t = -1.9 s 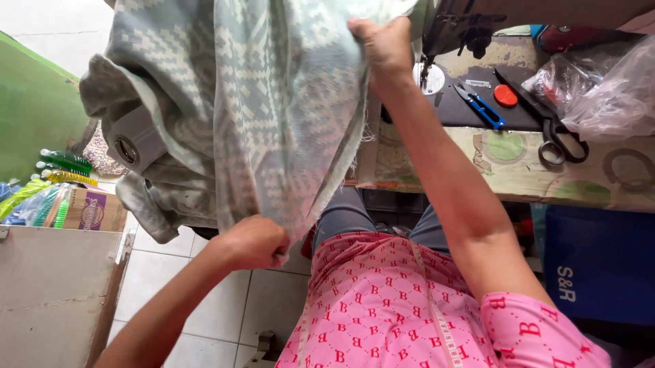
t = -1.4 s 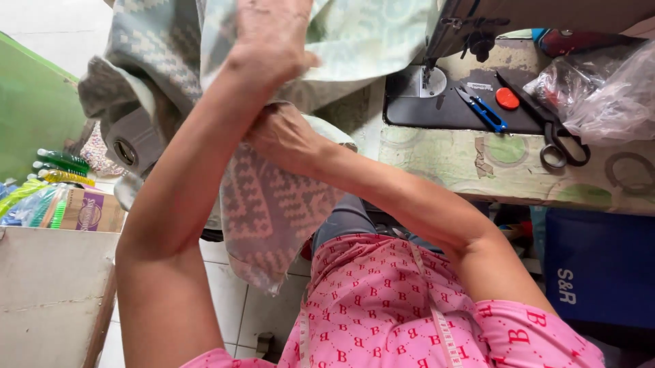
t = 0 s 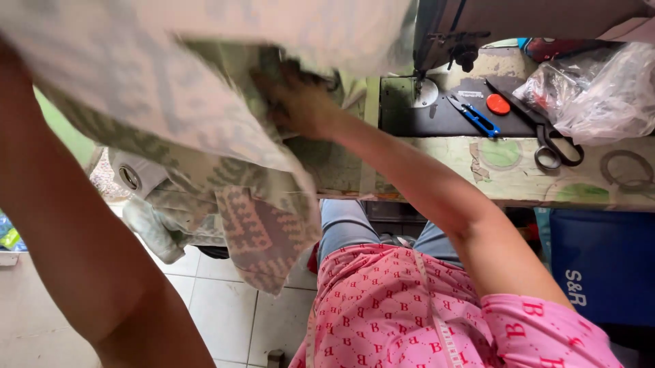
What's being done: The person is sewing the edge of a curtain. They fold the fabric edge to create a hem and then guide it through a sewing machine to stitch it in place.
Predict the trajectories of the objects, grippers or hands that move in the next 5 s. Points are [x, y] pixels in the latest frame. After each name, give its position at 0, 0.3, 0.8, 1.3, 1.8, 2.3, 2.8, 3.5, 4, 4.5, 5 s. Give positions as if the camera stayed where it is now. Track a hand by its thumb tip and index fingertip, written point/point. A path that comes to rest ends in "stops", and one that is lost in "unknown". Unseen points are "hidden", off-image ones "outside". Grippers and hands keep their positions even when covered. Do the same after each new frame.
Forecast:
pale green patterned curtain: [205, 112] [258, 125] [251, 145] [265, 153] [248, 143] [241, 142] [254, 133] [264, 182] [270, 188] [255, 145] [233, 147]
left hand: [28, 137]/[62, 119] [156, 211]/[182, 189] [264, 219]/[274, 187] [253, 71]/[271, 69] [250, 186]/[268, 198] [358, 120]/[378, 94] [352, 98]/[383, 97] [287, 130]/[296, 121] [369, 144]/[371, 130] [435, 127]/[424, 119] [384, 102]/[381, 94]
right hand: [272, 116]/[271, 100] [324, 135]/[328, 136] [449, 128]/[431, 130] [383, 146]/[381, 121] [350, 151]/[349, 134] [347, 213]/[345, 188] [446, 136]/[442, 119] [428, 146]/[437, 125] [464, 138]/[463, 117] [473, 142]/[487, 126] [417, 174]/[415, 160]

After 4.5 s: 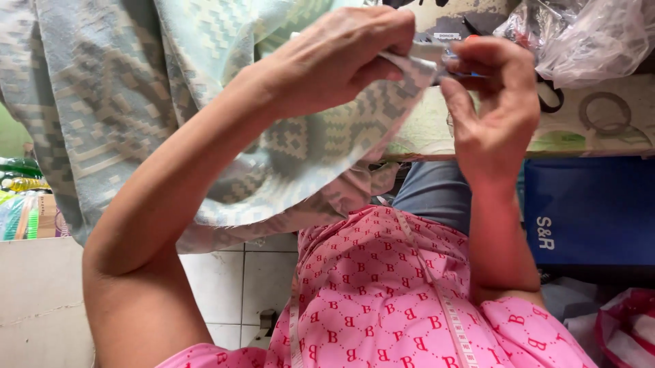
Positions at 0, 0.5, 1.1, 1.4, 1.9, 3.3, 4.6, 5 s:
pale green patterned curtain: [179, 102] [157, 107] [191, 102] [195, 96] [192, 97] [232, 88] [246, 54] [247, 56]
left hand: [402, 69]/[389, 59] [341, 40]/[336, 29] [366, 98]/[350, 91] [362, 101]/[341, 92] [373, 89]/[370, 60] [387, 65]/[386, 57] [382, 53]/[372, 59] [379, 52]/[382, 49]
right hand: [447, 84]/[463, 63] [387, 128]/[383, 112] [371, 113]/[383, 96] [377, 100]/[397, 92] [376, 102]/[401, 91] [433, 111]/[431, 105] [392, 65]/[394, 49] [401, 65]/[396, 52]

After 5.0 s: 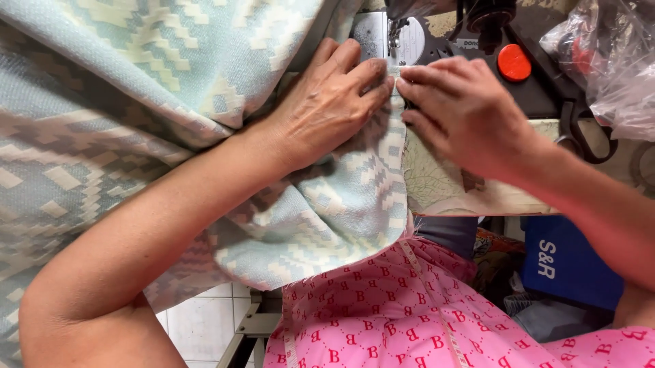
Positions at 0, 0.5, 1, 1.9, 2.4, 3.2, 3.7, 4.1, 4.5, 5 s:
pale green patterned curtain: [174, 118] [175, 113] [170, 116] [169, 120] [169, 122] [172, 117] [179, 111] [183, 111] stops
left hand: [376, 91]/[380, 86] [389, 92]/[377, 87] [388, 92]/[379, 86] [385, 93]/[375, 90] [385, 91]/[374, 90] [382, 90]/[368, 97] [383, 63]/[368, 75] [385, 64]/[363, 74] [385, 66]/[366, 71] [388, 68]/[368, 71]
right hand: [407, 108]/[400, 86] [437, 65]/[437, 63] [416, 59]/[421, 53] [423, 72]/[428, 75] [419, 67]/[410, 58] [412, 102]/[395, 86] [409, 83]/[396, 66] [412, 82]/[397, 61] stops

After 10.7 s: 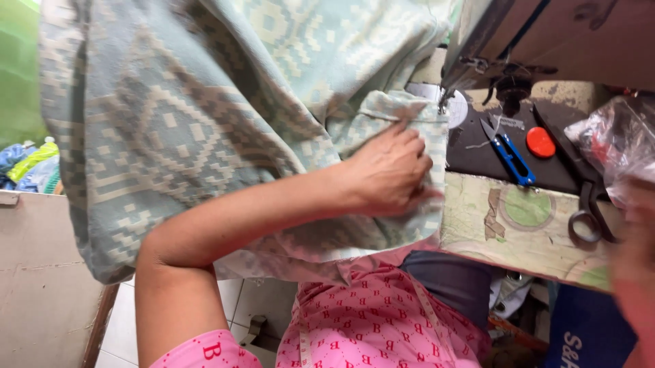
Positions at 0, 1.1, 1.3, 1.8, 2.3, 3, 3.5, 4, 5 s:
pale green patterned curtain: [225, 128] [281, 123] [285, 126] [285, 129] [279, 129] [274, 127] [239, 145] [247, 147] [269, 147]
left hand: [446, 198]/[410, 177] [434, 176]/[426, 172] [432, 178]/[424, 174] [432, 173]/[436, 143] [429, 173]/[431, 148] [433, 158]/[432, 132] [429, 244]/[406, 191] [324, 198]/[339, 167] [430, 181]/[423, 177]
right hand: [642, 217]/[623, 185] [442, 204]/[440, 194] [440, 201]/[440, 196] [448, 172]/[441, 154] [449, 167]/[441, 152] [456, 156]/[442, 139] [459, 168]/[451, 140] [346, 256]/[347, 196] [403, 256]/[406, 238]

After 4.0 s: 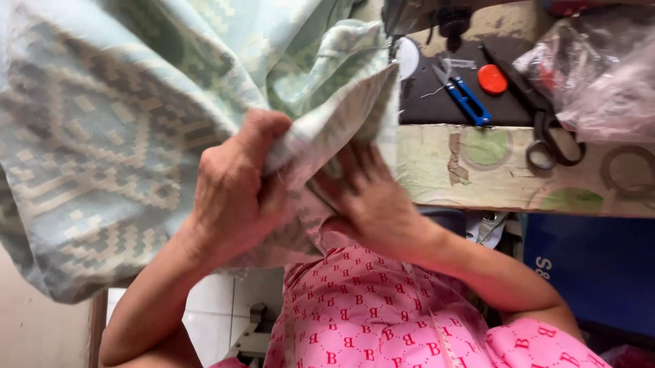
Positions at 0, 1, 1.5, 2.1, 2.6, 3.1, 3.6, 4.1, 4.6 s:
pale green patterned curtain: [184, 128] [212, 126] [232, 120] [236, 124] [241, 121] [235, 120] stops
blue thread snips: [462, 95] [462, 95] [462, 95] [462, 95] [462, 95] [452, 81] [443, 63] [431, 75] [429, 69]
left hand: [276, 169]/[284, 134] [386, 136]/[379, 134] [382, 111]/[374, 111] [386, 116]/[382, 106] [387, 123]/[389, 112] [375, 117]/[377, 121] [373, 124]/[371, 127] [377, 119]/[376, 121] [377, 115]/[379, 115]
right hand: [315, 225]/[305, 165] [369, 214]/[370, 197] [375, 209]/[370, 189] [386, 208]/[370, 186] [386, 209]/[370, 187] [456, 88]/[446, 80] [429, 79]/[428, 48] [416, 80]/[411, 66] [418, 74]/[413, 58]

